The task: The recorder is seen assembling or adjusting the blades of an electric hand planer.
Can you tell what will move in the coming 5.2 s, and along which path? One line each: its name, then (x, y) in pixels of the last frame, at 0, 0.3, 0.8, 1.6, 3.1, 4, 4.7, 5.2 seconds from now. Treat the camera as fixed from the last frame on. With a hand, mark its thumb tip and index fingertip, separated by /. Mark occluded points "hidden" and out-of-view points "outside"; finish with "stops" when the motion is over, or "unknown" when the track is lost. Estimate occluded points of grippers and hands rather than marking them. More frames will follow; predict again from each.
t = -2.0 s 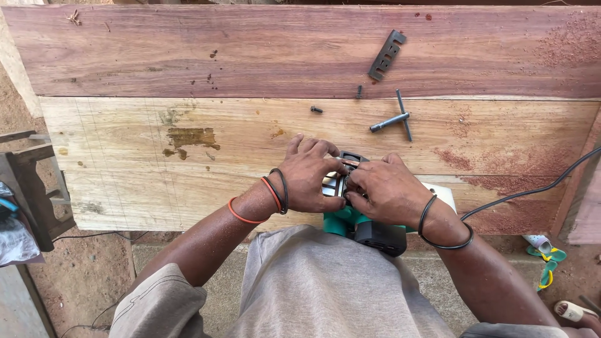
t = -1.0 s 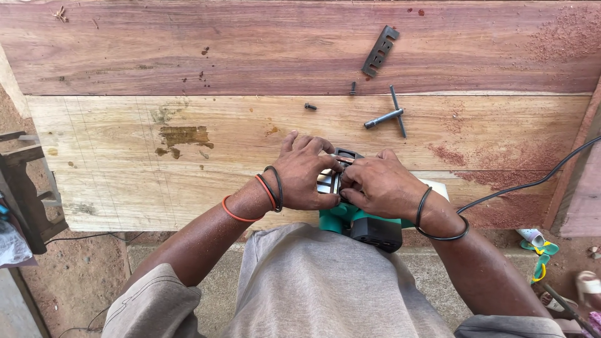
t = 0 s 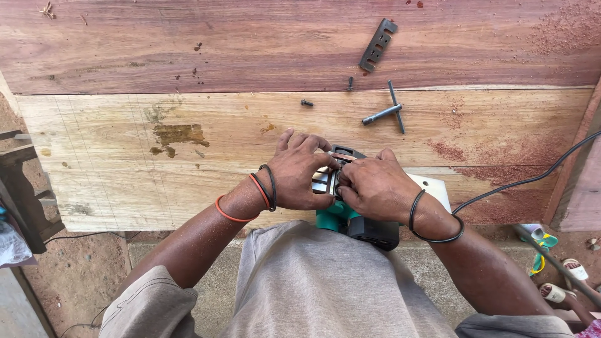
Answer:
green electric hand planer: (353, 194) (357, 194) (363, 199) (363, 193) (355, 196) (360, 205) stops
left hand: (328, 202)/(334, 169) (324, 189)/(330, 159) (336, 185)/(337, 179) (333, 208)/(329, 166) (331, 219)/(329, 157) (331, 217)/(330, 162) stops
right hand: (343, 193)/(351, 193) (366, 184)/(367, 169) (423, 186)/(433, 170) (381, 183)/(390, 163) (352, 221)/(359, 163) (348, 180)/(353, 175) stops

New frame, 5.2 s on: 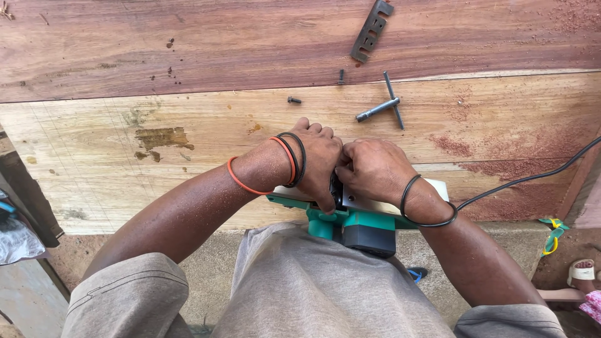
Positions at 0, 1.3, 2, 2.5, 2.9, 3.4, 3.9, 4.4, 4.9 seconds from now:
metal T-handle socket wrench: (382, 106) (382, 106) (382, 106) (382, 106) (382, 106) (381, 120) (359, 157) stops
right hand: (343, 172)/(348, 170) (343, 170)/(349, 170) (343, 171)/(350, 168) (341, 173)/(349, 167) (363, 133)/(375, 126) (384, 114)/(397, 103) (358, 154)/(362, 143) (358, 156)/(360, 147) (356, 150)/(367, 150)

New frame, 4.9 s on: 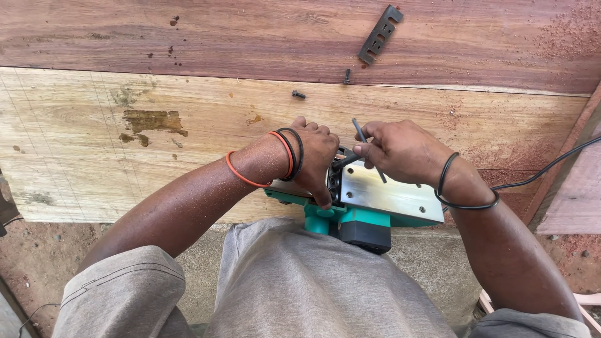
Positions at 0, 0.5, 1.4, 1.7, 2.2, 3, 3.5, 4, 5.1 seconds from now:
right hand: (357, 148)/(367, 149) (355, 146)/(356, 144) (359, 163)/(351, 156) (360, 163)/(348, 157) (361, 163)/(349, 157) (363, 163)/(351, 154) (366, 163)/(354, 153) (363, 157)/(354, 116) (371, 161)/(359, 149)

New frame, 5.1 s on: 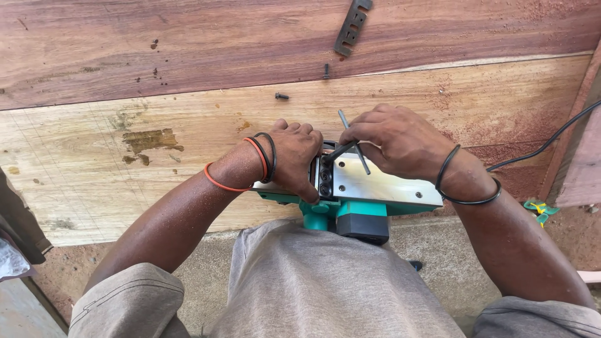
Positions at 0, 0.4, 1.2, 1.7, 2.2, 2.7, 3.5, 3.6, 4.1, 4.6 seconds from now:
metal T-handle socket wrench: (346, 147) (384, 102) (386, 100) (386, 100) (386, 100) (386, 100) (386, 100) (386, 100) (386, 100) (383, 109)
right hand: (359, 153)/(345, 143) (399, 108)/(384, 99) (326, 166)/(335, 161) (327, 166)/(337, 160) (328, 164)/(336, 162) (329, 166)/(332, 162) (329, 167)/(338, 163) (329, 168)/(336, 164) (354, 125)/(369, 119) (390, 98)/(405, 95)

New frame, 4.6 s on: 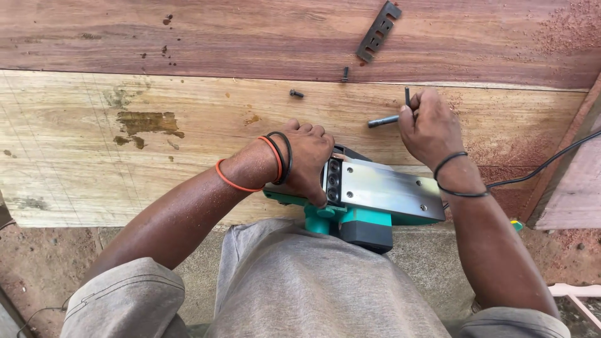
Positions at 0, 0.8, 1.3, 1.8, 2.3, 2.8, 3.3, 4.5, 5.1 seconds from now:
metal T-handle socket wrench: (394, 118) (357, 157) (354, 157) (353, 158) (355, 153) (359, 181) (357, 183) (395, 112) (393, 110)
right hand: (404, 108)/(418, 107) (355, 151)/(362, 149) (357, 157)/(357, 146) (356, 158)/(355, 149) (362, 153)/(360, 141) (368, 180)/(363, 165) (356, 180)/(360, 173) (402, 112)/(397, 115) (336, 168)/(342, 163)

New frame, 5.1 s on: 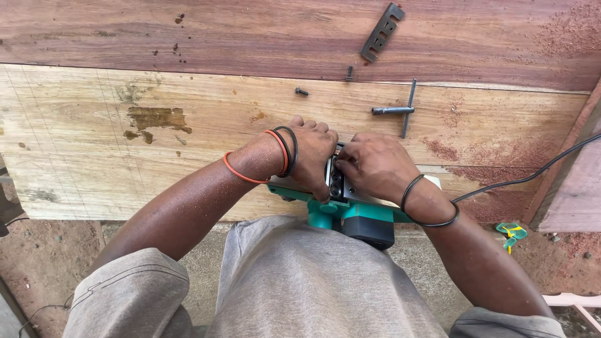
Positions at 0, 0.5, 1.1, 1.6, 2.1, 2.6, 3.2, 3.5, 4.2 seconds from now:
green electric hand planer: (354, 193) (355, 194) (354, 193) (353, 194) (352, 192) (352, 191) (348, 187) stops
left hand: (319, 202)/(323, 147) (319, 202)/(324, 148) (319, 204)/(324, 148) (318, 203)/(322, 147) (318, 204)/(321, 146) (318, 204)/(320, 146) (321, 168)/(321, 126) (292, 96)/(295, 81) (295, 97)/(293, 89)
right hand: (340, 167)/(346, 162) (341, 164)/(346, 161) (340, 164)/(344, 159) (342, 172)/(345, 166) (337, 192)/(342, 186) (337, 192)/(342, 185) (337, 188)/(340, 177) (392, 166)/(394, 153) (492, 196)/(507, 195)

